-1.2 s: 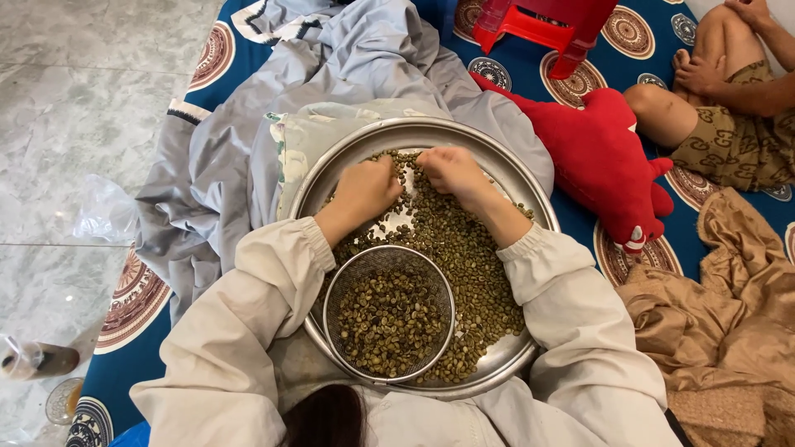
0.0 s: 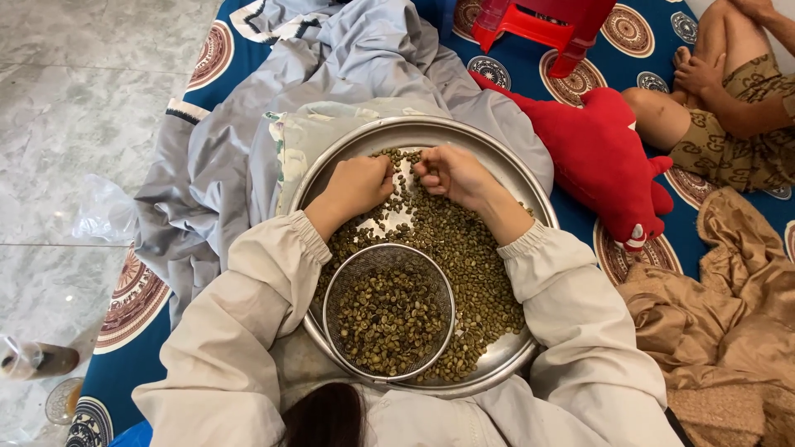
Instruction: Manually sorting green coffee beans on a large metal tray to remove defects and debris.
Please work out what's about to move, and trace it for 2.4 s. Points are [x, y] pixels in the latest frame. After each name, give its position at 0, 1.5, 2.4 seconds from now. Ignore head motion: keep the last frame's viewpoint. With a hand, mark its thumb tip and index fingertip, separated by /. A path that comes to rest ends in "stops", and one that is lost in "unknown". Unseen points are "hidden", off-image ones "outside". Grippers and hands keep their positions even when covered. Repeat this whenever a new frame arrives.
left hand: [389, 180]/[381, 178] [394, 198]/[395, 195] [387, 211]/[391, 206]
right hand: [429, 155]/[422, 156] [416, 210]/[411, 201] [415, 197]/[410, 189]

